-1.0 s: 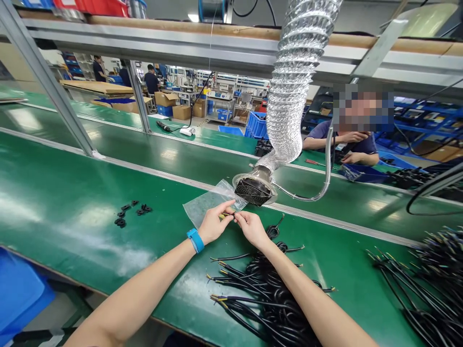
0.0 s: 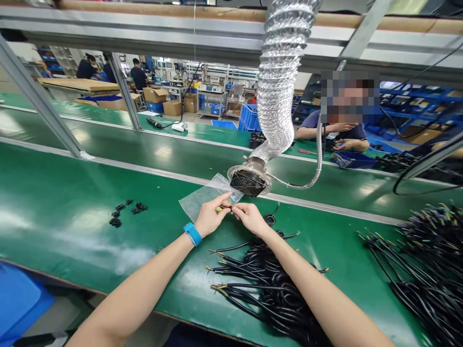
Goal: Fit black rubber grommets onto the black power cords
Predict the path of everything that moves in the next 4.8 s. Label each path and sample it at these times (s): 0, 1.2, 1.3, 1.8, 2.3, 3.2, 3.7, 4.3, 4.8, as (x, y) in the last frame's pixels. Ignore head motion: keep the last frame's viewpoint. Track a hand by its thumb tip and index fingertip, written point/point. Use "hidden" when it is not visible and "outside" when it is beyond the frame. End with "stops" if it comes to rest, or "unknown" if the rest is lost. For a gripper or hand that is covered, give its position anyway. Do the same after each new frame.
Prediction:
black power cord: (269, 220) outside outside (424, 291) hidden hidden hidden hidden hidden
black power cord: hidden hidden hidden hidden (253, 256) (280, 235) stops
black rubber grommet: (230, 208) outside outside (410, 245) hidden hidden hidden hidden hidden
black rubber grommet: hidden hidden hidden hidden hidden hidden (213, 187) (222, 195) (222, 194)
left hand: (229, 209)/(233, 193) (228, 208)/(227, 208) (229, 208)/(229, 210) (227, 211)/(225, 210) (193, 182)/(193, 185) (148, 202)/(147, 206) (216, 182)/(217, 184) (224, 193)/(226, 190) (224, 192)/(226, 191)
right hand: (231, 207)/(233, 217) (462, 203)/(462, 211) outside (418, 246)/(421, 254) (244, 244)/(239, 240) (233, 210)/(230, 212) (235, 200)/(233, 206) (235, 199)/(234, 208) (234, 202)/(233, 210)

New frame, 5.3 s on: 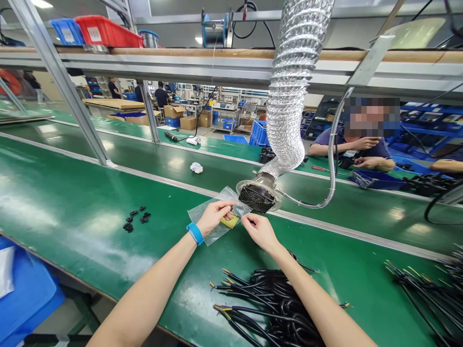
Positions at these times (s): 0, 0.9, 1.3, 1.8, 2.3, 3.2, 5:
black power cord: (292, 256) (294, 257) (294, 256) (295, 256) (293, 255) (286, 255) outside
black rubber grommet: (231, 208) (234, 213) (233, 212) (237, 214) (239, 217) (240, 219) outside
left hand: (234, 207)/(237, 204) (235, 214)/(240, 213) (236, 210)/(239, 209) (240, 216)/(241, 212) (240, 220)/(239, 216) (241, 220)/(243, 216) (242, 218)/(236, 208)
right hand: (242, 217)/(243, 227) (245, 215)/(246, 225) (245, 216)/(246, 225) (243, 218)/(241, 225) (244, 217)/(242, 224) (242, 215)/(242, 227) outside

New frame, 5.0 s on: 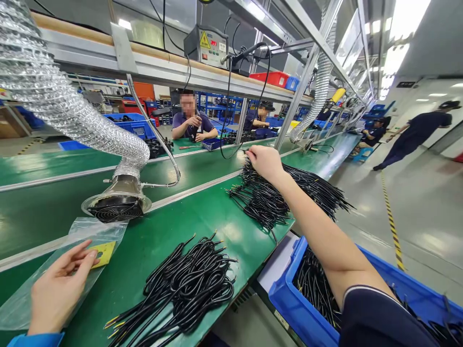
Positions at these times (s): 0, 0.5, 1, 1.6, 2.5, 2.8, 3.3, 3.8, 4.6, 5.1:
black power cord: hidden hidden hidden (157, 264) (173, 258) (163, 259) (151, 249) (164, 262) (176, 257) (170, 259)
black rubber grommet: hidden hidden hidden hidden (32, 285) hidden hidden hidden hidden (61, 270)
left hand: (101, 247)/(94, 240) (95, 253)/(102, 248) outside outside (39, 278)/(44, 274) (78, 262)/(72, 277) (73, 261)/(70, 282) (71, 260)/(73, 278) (33, 281)/(35, 273) (61, 267)/(55, 266)

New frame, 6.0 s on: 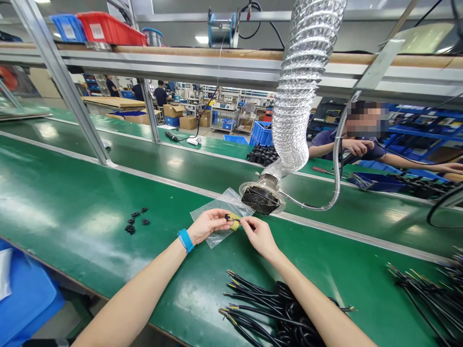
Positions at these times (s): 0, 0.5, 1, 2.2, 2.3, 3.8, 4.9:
black power cord: (284, 278) (284, 279) (287, 276) (283, 263) (283, 262) outside hidden
black rubber grommet: (227, 217) (227, 217) (231, 222) (232, 222) (232, 225) outside hidden
left hand: (229, 220)/(229, 214) (230, 220)/(228, 214) (234, 228)/(231, 223) (235, 227)/(232, 222) (235, 229)/(233, 225) (230, 223)/(229, 205) (151, 207)/(150, 207)
right hand: (241, 219)/(237, 225) (239, 224)/(235, 225) (237, 222)/(236, 233) (236, 224)/(233, 228) (236, 225)/(235, 234) outside (329, 280)/(319, 258)

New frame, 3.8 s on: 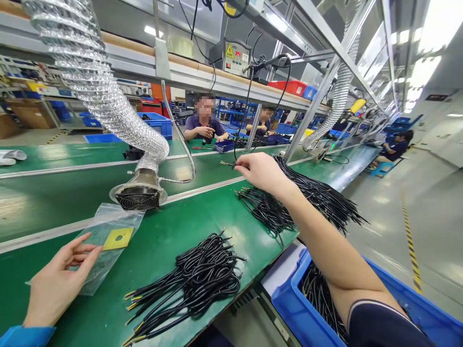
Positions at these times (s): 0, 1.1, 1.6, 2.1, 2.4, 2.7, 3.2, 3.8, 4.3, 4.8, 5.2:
black power cord: hidden hidden (192, 271) (194, 243) (188, 249) (191, 247) (181, 244) (184, 233) (178, 247) (177, 234) (177, 233)
black rubber grommet: hidden hidden hidden hidden hidden hidden (99, 231) (107, 234) (118, 235) (121, 237) (122, 239)
left hand: (100, 248)/(94, 229) outside outside outside outside/(0, 289) outside/(2, 285) (101, 232)/(103, 224) (107, 235)/(112, 226) (118, 238)/(117, 224) (119, 241)/(122, 221) (119, 243)/(120, 222)
right hand: (233, 168)/(232, 170) (203, 226)/(199, 215) (166, 277)/(168, 282) (153, 226)/(152, 231) (132, 232)/(126, 235) (135, 238)/(132, 242) (128, 228)/(129, 232) (127, 230)/(129, 238) (128, 233)/(124, 235) (124, 236)/(134, 247) (126, 238)/(132, 247)

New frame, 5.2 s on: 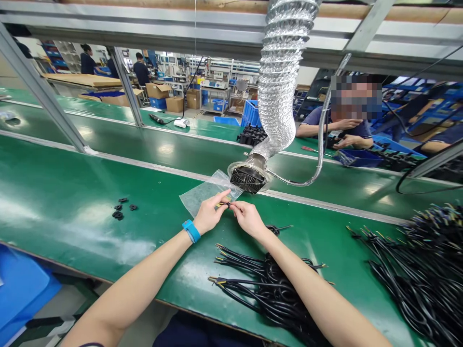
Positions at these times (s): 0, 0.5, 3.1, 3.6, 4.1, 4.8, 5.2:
black power cord: hidden hidden hidden hidden (270, 270) (306, 262) (276, 258)
left hand: (226, 206)/(232, 191) (230, 206)/(228, 187) (208, 190)/(209, 189) (134, 198)/(134, 199) (126, 193)/(133, 190) (191, 184)/(192, 180) (193, 185)/(192, 180)
right hand: (232, 205)/(232, 214) (231, 204)/(232, 213) outside (252, 267)/(245, 255) (239, 254)/(242, 259) (268, 226)/(266, 237) (240, 222)/(241, 234)

